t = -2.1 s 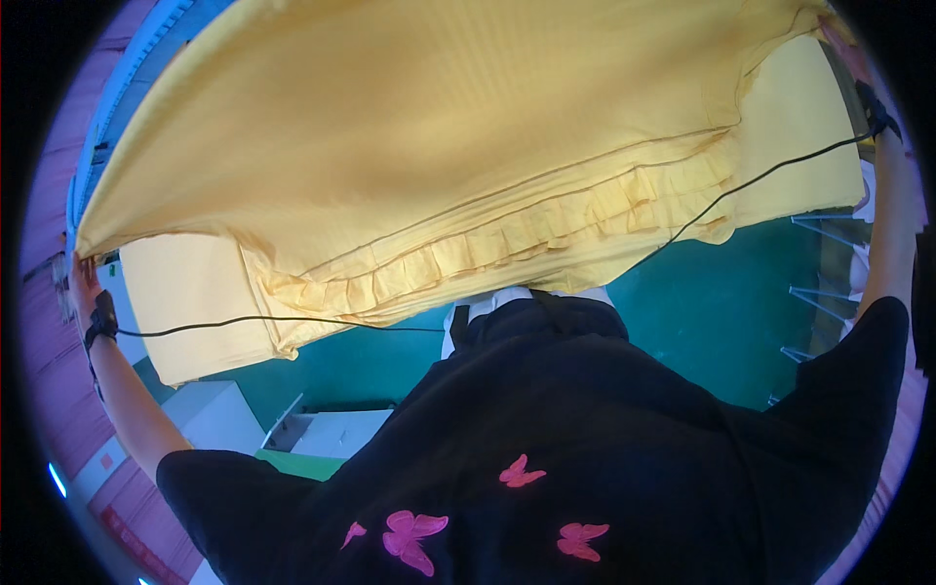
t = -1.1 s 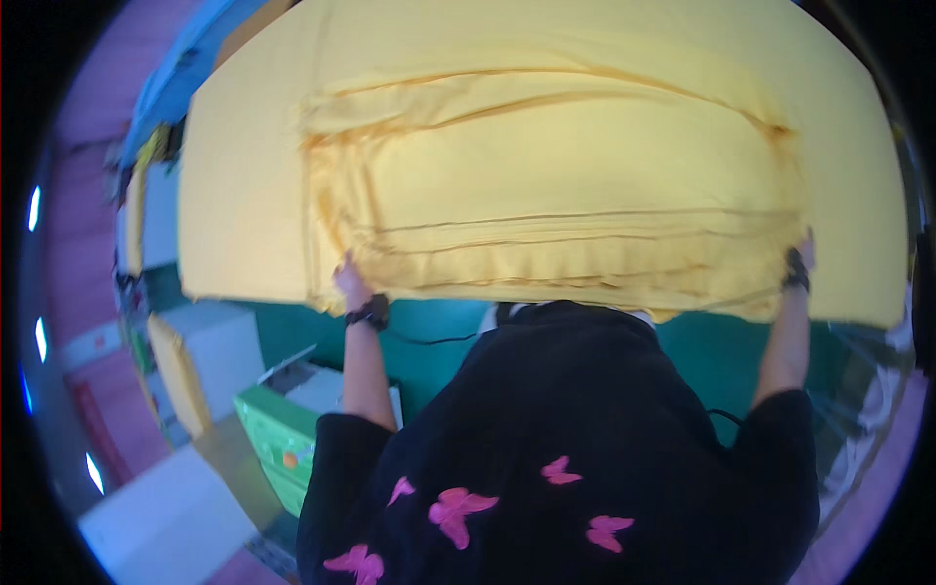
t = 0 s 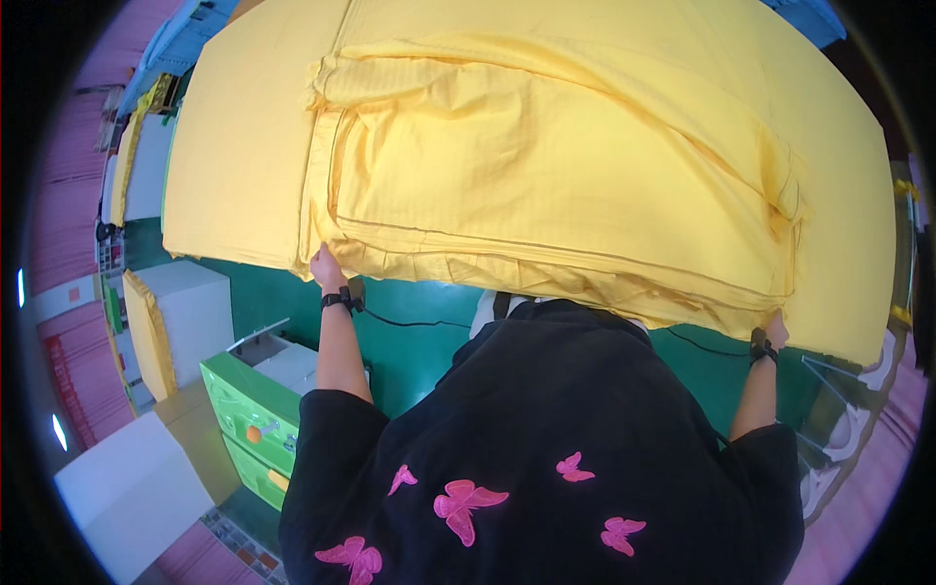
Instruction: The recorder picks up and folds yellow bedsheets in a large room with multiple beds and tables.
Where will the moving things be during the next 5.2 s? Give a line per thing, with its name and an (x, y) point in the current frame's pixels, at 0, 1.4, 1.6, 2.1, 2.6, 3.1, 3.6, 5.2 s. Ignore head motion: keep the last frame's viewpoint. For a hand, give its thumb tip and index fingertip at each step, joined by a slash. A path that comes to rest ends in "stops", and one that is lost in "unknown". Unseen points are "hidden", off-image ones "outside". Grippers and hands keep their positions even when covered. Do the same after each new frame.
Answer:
yellow ruffled bedsheet: (563, 175) (478, 191) (462, 199) (480, 217) (484, 226) (463, 275) (457, 318) (528, 272)
left hand: (325, 238)/(323, 246) (371, 217)/(355, 204) (454, 283)/(434, 257) (511, 310)/(514, 305) (514, 332)/(513, 313) (513, 360)/(533, 342) (403, 421)/(417, 390) (532, 377)/(537, 357)
right hand: (773, 310)/(772, 328) (637, 229)/(653, 177) (603, 172)/(595, 151) (626, 113)/(643, 114) (695, 183)/(697, 177) (639, 207)/(652, 191) (693, 210)/(685, 212) (674, 207)/(683, 200)

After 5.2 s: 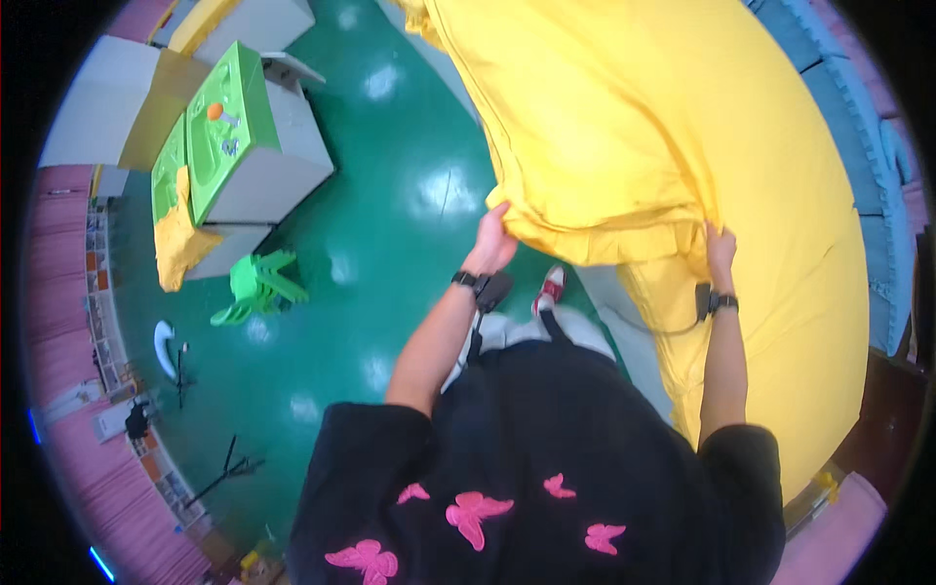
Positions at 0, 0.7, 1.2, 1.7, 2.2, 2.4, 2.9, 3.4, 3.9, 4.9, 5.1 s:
yellow ruffled bedsheet: (585, 132) (394, 238) (323, 358) (322, 269) (370, 232) (387, 215) (421, 186) (446, 208) (375, 257) (376, 265) (384, 269)
left hand: (508, 204)/(523, 200) (325, 387)/(336, 379) (252, 392)/(258, 382) (131, 227)/(142, 203) (113, 142)/(131, 120) (128, 89)/(154, 62) (146, 59)/(166, 36) (229, 5)/outside (293, 106)/(310, 106) (285, 142)/(289, 141) (292, 209)/(296, 202)
right hand: (706, 219)/(713, 229) (530, 351)/(534, 356) (508, 320)/(517, 325) (664, 78)/(643, 66) (824, 216)/(821, 176) (818, 273)/(810, 225) (845, 243)/(836, 198) (804, 242)/(802, 201) (592, 374)/(615, 345) (578, 385)/(601, 359) (525, 360)/(541, 337)

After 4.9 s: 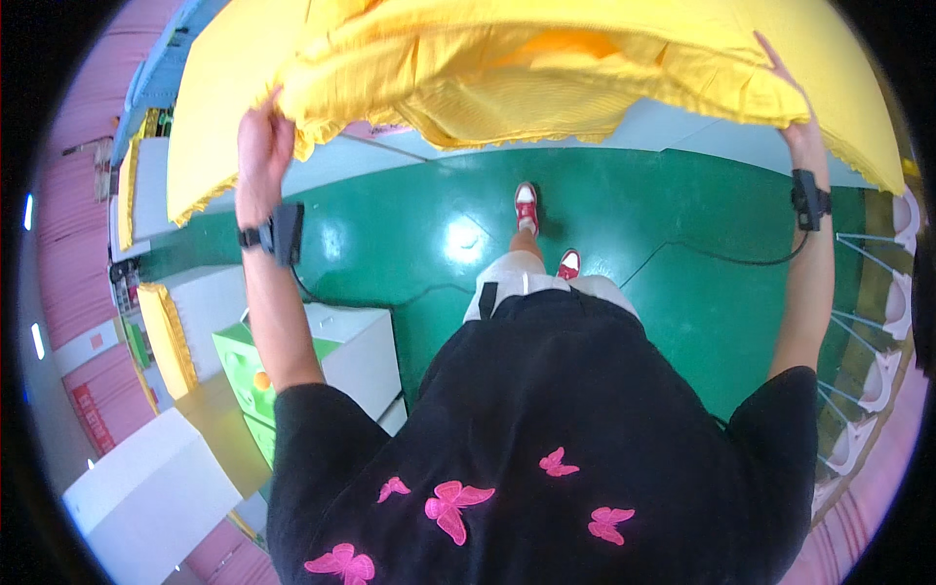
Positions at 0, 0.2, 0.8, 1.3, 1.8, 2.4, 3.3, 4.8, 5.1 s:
yellow ruffled bedsheet: (526, 70) (516, 111) (510, 80) (510, 80) (511, 95) (513, 74) (521, 105) (532, 291) (548, 290)
left hand: (277, 82)/(282, 78) (329, 187)/(328, 179) (361, 209)/(355, 209) (405, 86)/(359, 82) (370, 99)/(387, 100) (290, 99)/(310, 89) (347, 155)/(351, 157) (393, 347)/(390, 346) (421, 366)/(424, 372)
right hand: (768, 79)/(755, 55) (700, 124)/(687, 101) (668, 155)/(663, 152) (664, 65)/(686, 68) (667, 85)/(688, 100) (654, 80)/(660, 59) (635, 87)/(626, 90) (691, 367)/(682, 371) (672, 378)/(664, 380)

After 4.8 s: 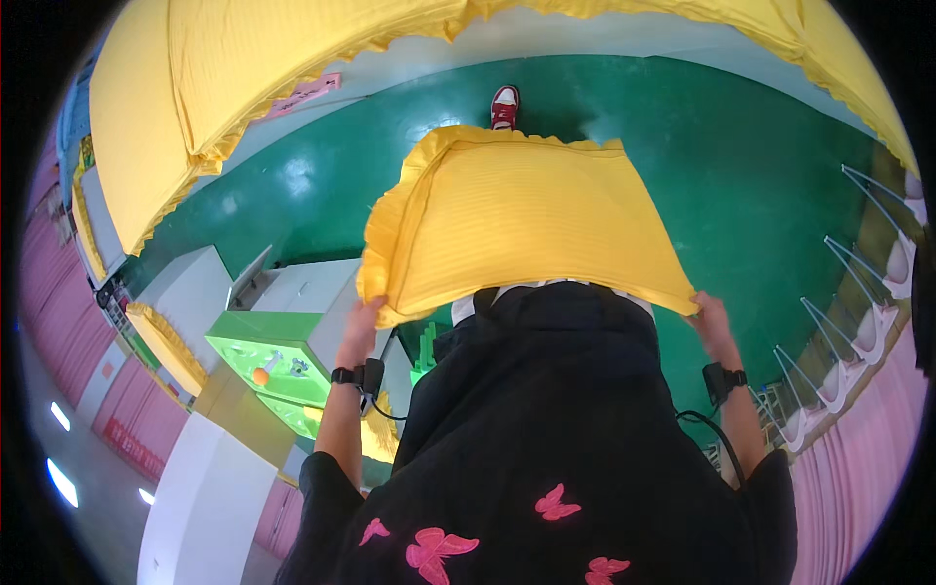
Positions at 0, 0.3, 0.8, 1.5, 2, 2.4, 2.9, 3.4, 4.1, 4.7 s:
yellow ruffled bedsheet: (519, 219) (538, 212) (513, 183) (268, 58) (210, 83) (155, 133) (494, 71) (497, 67) (474, 94) (401, 166)
left hand: (380, 296)/(377, 291) (413, 307)/(418, 310) (283, 227)/(293, 211) (146, 85)/(157, 72) (121, 72)/(131, 56) (150, 98)/(162, 86) (298, 148)/(297, 145) (356, 130)/(330, 111) (403, 92)/(383, 69) (509, 133)/(452, 89)
right hand: (697, 295)/(688, 297) (677, 305)/(668, 305) (770, 155)/(767, 145) unknown

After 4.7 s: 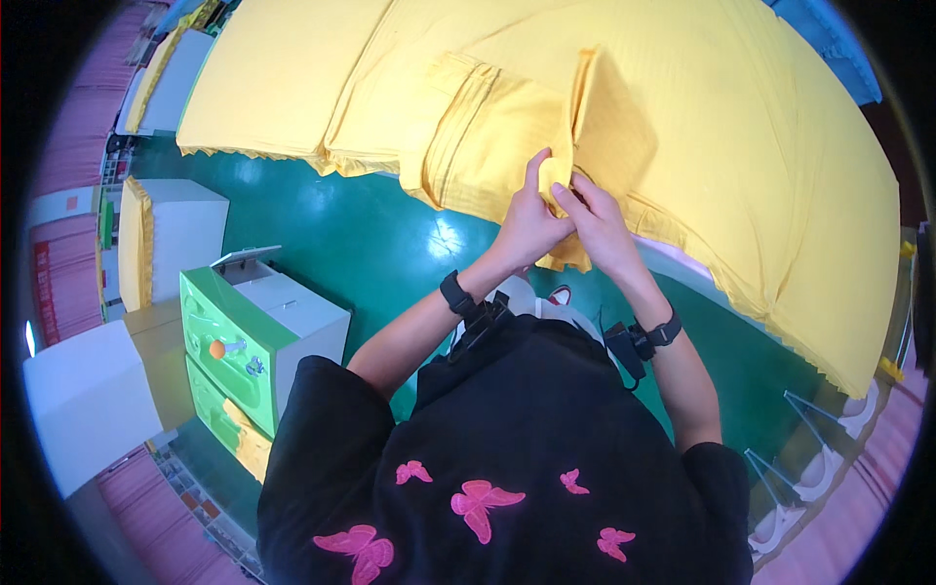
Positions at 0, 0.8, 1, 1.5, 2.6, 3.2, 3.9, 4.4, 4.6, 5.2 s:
yellow ruffled bedsheet: (534, 146) (497, 162) (493, 169) (495, 166) (533, 175) (505, 184) (548, 166) (538, 178) (535, 170) (383, 301)
left hand: (579, 217)/(548, 152) (409, 183)/(422, 181) (409, 183)/(421, 181) (437, 210)/(445, 200) (511, 256)/(514, 249) (457, 380)/(463, 378) (469, 366)/(474, 366) (508, 417)/(514, 415) (487, 417)/(492, 414) (444, 466)/(437, 462)
right hand: (561, 190)/(556, 184) (563, 190)/(577, 181) (564, 154)/(589, 126) (556, 130)/(567, 130) (622, 134)/(625, 126) (506, 208)/(484, 180) (641, 125)/(629, 130) (615, 183)/(598, 189) (601, 176)/(598, 172) (315, 314)/(333, 319)

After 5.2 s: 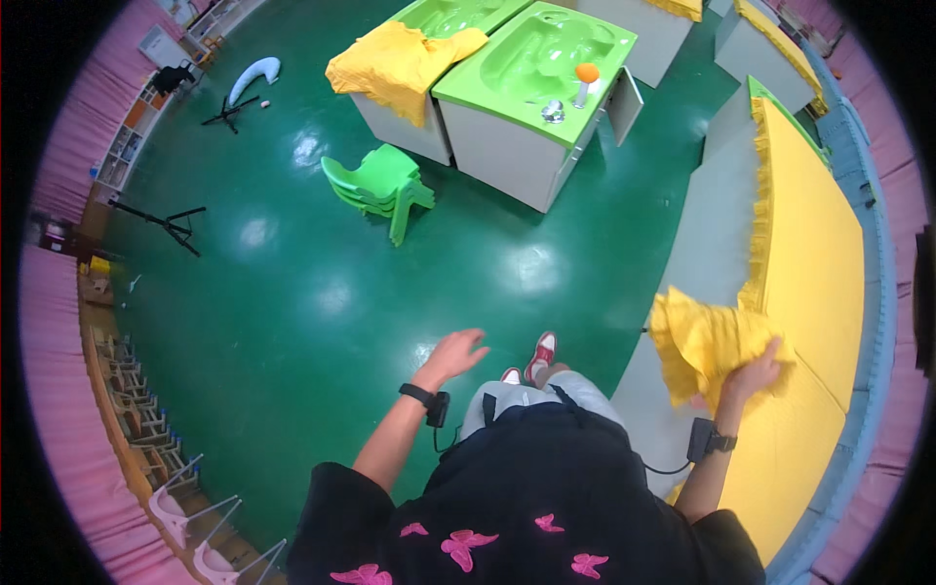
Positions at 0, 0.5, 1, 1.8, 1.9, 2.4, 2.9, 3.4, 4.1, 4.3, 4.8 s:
yellow ruffled bedsheet: (712, 348) (465, 187) (473, 148) (503, 101) stops
yellow ruffled bedsheet: (398, 64) (398, 64) (398, 64) (398, 64) (398, 64) (411, 56) (405, 55) outside (545, 235) (586, 245) (621, 350)
left hand: (488, 351)/(483, 335) (493, 198)/(494, 158) (419, 109)/(423, 108) (418, 159)/(415, 163) (410, 165)/(407, 171) (427, 98)/(411, 87) (425, 75)/(425, 75) (449, 52)/(456, 43) (521, 172)/(536, 175) (600, 171)/(603, 173) (685, 297)/(672, 307)
right hand: (774, 337)/(760, 343) (530, 169)/(525, 172) (495, 93)/(494, 100) (544, 159)/(541, 164) (552, 163)/(547, 169) (581, 201)/(575, 206) (541, 189)/(537, 195) (496, 200)/(518, 188) (545, 304)/(572, 332) (564, 355)/(586, 391) (531, 471)/(541, 464)

